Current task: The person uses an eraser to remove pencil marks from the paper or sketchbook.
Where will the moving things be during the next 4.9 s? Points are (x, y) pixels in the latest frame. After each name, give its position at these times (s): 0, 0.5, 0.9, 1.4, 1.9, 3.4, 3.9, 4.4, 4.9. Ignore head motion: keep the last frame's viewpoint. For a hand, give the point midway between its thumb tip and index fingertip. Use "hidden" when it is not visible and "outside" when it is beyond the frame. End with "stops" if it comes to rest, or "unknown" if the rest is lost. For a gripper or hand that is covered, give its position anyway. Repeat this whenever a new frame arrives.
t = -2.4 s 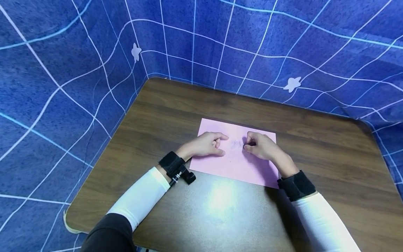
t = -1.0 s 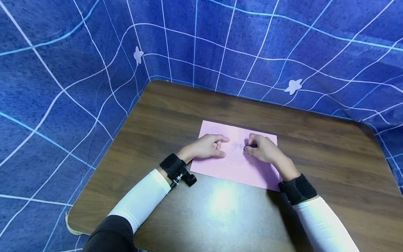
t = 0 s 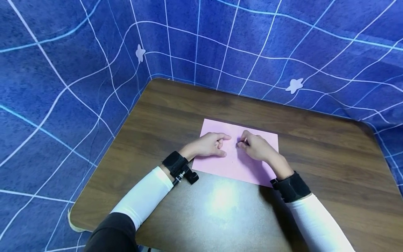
small dark eraser: (239, 143) (234, 138) (235, 141) (236, 151) (231, 146) (238, 147) (253, 148) (241, 146) (247, 147)
right hand: (236, 143) (228, 138) (230, 142) (231, 152) (228, 148) (234, 149) (249, 150) (239, 147) (244, 149)

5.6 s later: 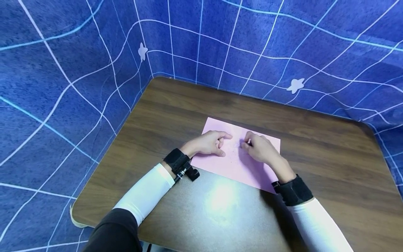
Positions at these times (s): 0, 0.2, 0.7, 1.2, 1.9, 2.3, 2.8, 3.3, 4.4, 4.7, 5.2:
small dark eraser: (244, 143) (232, 145) (242, 146) (259, 148) (234, 144) (246, 145) (256, 147) (232, 143) (256, 149) (239, 141) (236, 143)
right hand: (239, 144) (229, 146) (241, 148) (256, 149) (231, 146) (244, 147) (254, 148) (230, 145) (253, 149) (236, 143) (232, 144)

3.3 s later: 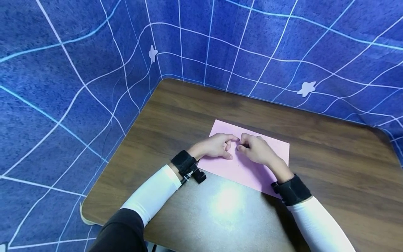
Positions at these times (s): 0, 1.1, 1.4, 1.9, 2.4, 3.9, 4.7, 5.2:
small dark eraser: (240, 146) (264, 152) (247, 144) (244, 146) (266, 152) (251, 149) (260, 151) (243, 140)
right hand: (238, 148) (261, 152) (244, 146) (240, 147) (261, 154) (248, 151) (255, 151) (239, 141)

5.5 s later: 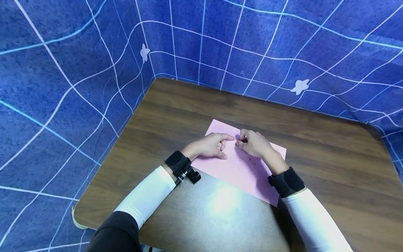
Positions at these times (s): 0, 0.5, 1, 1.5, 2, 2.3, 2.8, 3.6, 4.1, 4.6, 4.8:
small dark eraser: (239, 142) (254, 146) (239, 143) (248, 144) (244, 143) (240, 144) (245, 142) (241, 143) (257, 146) (249, 144) (242, 142)
right hand: (236, 143) (250, 147) (234, 144) (243, 145) (239, 144) (236, 144) (242, 142) (237, 143) (253, 147) (245, 144) (238, 143)

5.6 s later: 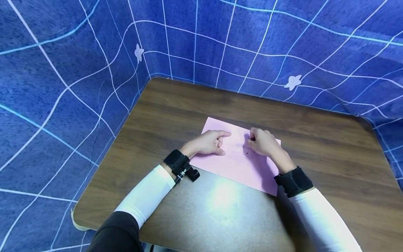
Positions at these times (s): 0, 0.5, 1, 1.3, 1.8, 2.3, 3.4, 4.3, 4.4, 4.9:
small dark eraser: (250, 141) (236, 139) (251, 142) (250, 142) (235, 141) (256, 144) (239, 142) (252, 141) (246, 140) (246, 143)
right hand: (245, 141) (232, 142) (247, 143) (247, 142) (232, 142) (252, 145) (236, 144) (248, 143) (242, 142) (242, 144)

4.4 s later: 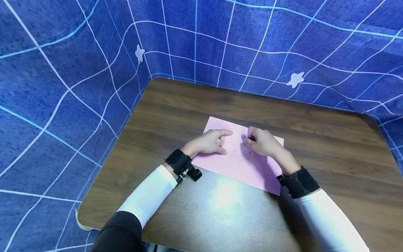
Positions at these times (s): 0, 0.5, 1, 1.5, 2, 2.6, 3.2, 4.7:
small dark eraser: (248, 139) (248, 142) (263, 144) (238, 136) (244, 138) (244, 143) (234, 147) (252, 146)
right hand: (244, 141) (244, 144) (258, 145) (233, 138) (239, 139) (240, 144) (231, 149) (247, 147)

